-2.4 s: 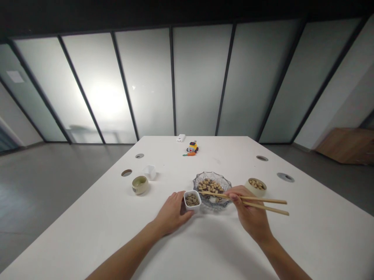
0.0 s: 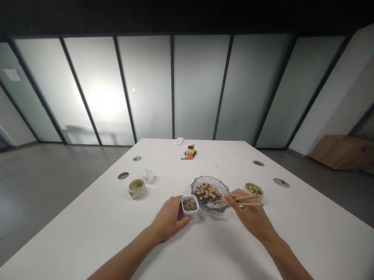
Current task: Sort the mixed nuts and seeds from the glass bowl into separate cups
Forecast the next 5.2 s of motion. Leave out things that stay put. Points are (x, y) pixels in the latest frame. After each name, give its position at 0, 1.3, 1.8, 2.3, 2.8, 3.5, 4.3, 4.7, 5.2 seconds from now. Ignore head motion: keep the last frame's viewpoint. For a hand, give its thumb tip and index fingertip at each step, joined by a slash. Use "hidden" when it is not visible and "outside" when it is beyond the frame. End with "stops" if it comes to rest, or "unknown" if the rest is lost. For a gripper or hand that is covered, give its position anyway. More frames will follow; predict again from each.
pair of wooden chopsticks: (238, 201) (232, 199) (230, 199) (236, 194) (237, 197) (229, 198) (233, 196) (224, 201) (249, 196)
right hand: (226, 195)/(226, 205) (221, 192)/(218, 198) (222, 191)/(219, 198) (229, 187)/(224, 193) (225, 189)/(221, 192) (219, 192)/(215, 195) (226, 189)/(221, 195) (216, 196)/(211, 198) (241, 188)/(232, 191)

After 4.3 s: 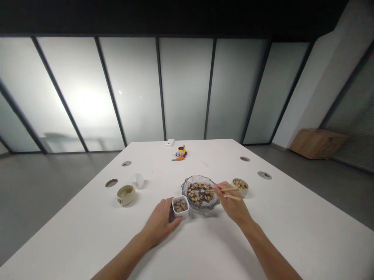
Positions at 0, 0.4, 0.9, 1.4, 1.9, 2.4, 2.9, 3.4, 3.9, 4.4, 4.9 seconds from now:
pair of wooden chopsticks: (221, 193) (213, 198) (235, 191) (203, 219) (222, 211) (265, 180) (257, 173) (227, 196) (239, 200) (229, 195) (222, 185)
white square cup of seeds: (181, 206) (181, 206) (181, 207) (193, 225) (208, 212) (268, 188) (254, 186) stops
round green ceramic cup: (126, 195) (126, 195) (126, 195) (126, 195) (126, 195) (126, 195) (126, 195) (126, 195) (129, 194) (164, 200) (176, 201)
left hand: (178, 219)/(178, 206) (179, 219)/(179, 205) (180, 220)/(179, 207) (192, 241)/(191, 222) (188, 238)/(191, 213) (188, 235)/(192, 222) (188, 237)/(193, 226) (159, 194)/(162, 187) (135, 194)/(129, 185) (167, 205)/(163, 190) (180, 209)/(176, 191)
right hand: (214, 186)/(211, 192) (206, 194)/(201, 197) (227, 184)/(220, 188) (190, 238)/(187, 207) (207, 225)/(201, 201) (268, 194)/(259, 180) (256, 183)/(252, 173) (219, 187)/(229, 199) (234, 191)/(233, 201) (223, 188)/(223, 193) (214, 180)/(213, 186)

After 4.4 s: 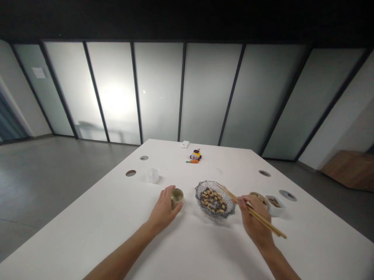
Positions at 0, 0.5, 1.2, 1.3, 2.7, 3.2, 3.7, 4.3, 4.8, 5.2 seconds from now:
pair of wooden chopsticks: (247, 207) (239, 195) (243, 203) (239, 203) (237, 202) (237, 202) (231, 203) (237, 203) (235, 207) (230, 205)
round green ceramic cup: (176, 198) (188, 202) stops
left hand: (179, 203)/(176, 189) (191, 210)/(189, 192) stops
right hand: (241, 199)/(239, 204) (231, 189)/(228, 194) (236, 197)/(232, 200) (234, 197)/(230, 200) (237, 196)/(232, 200) (237, 196)/(232, 200) (228, 198)/(225, 201) (234, 196)/(231, 201) (234, 200)/(229, 206) (226, 201)/(224, 206)

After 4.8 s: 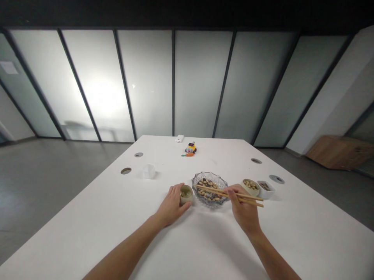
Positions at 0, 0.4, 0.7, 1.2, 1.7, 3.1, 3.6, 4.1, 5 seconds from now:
pair of wooden chopsticks: (229, 194) (225, 193) (224, 193) (223, 193) (224, 194) (226, 194) (222, 196) (227, 192) (223, 194)
right hand: (228, 188)/(224, 194) (221, 190)/(219, 194) (220, 190)/(218, 194) (221, 189)/(218, 194) (222, 189)/(218, 194) (223, 190)/(220, 195) (217, 193)/(213, 197) (228, 188)/(221, 192) (218, 190)/(216, 196)

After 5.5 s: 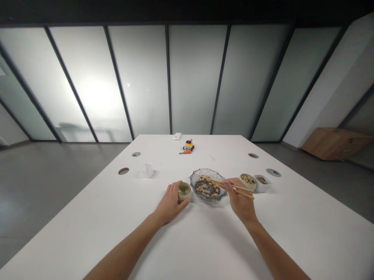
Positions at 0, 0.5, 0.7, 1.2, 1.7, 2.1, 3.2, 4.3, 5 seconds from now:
right hand: (225, 181)/(221, 185) (229, 179)/(223, 185) (225, 182)/(221, 187) (217, 186)/(214, 189) (217, 186)/(215, 189) (217, 185)/(214, 188) (229, 180)/(224, 184) (219, 184)/(216, 187) (219, 184)/(216, 187)

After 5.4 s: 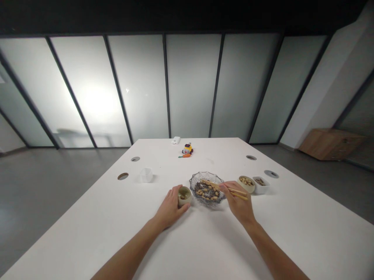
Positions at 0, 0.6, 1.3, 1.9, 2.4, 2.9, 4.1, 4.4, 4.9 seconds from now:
right hand: (221, 184)/(219, 188) (219, 187)/(216, 190) (229, 182)/(223, 185) (223, 185)/(220, 190) (220, 187)/(218, 191) (228, 182)/(224, 187) (219, 188)/(217, 191) (219, 189)/(216, 191) (222, 186)/(219, 189)

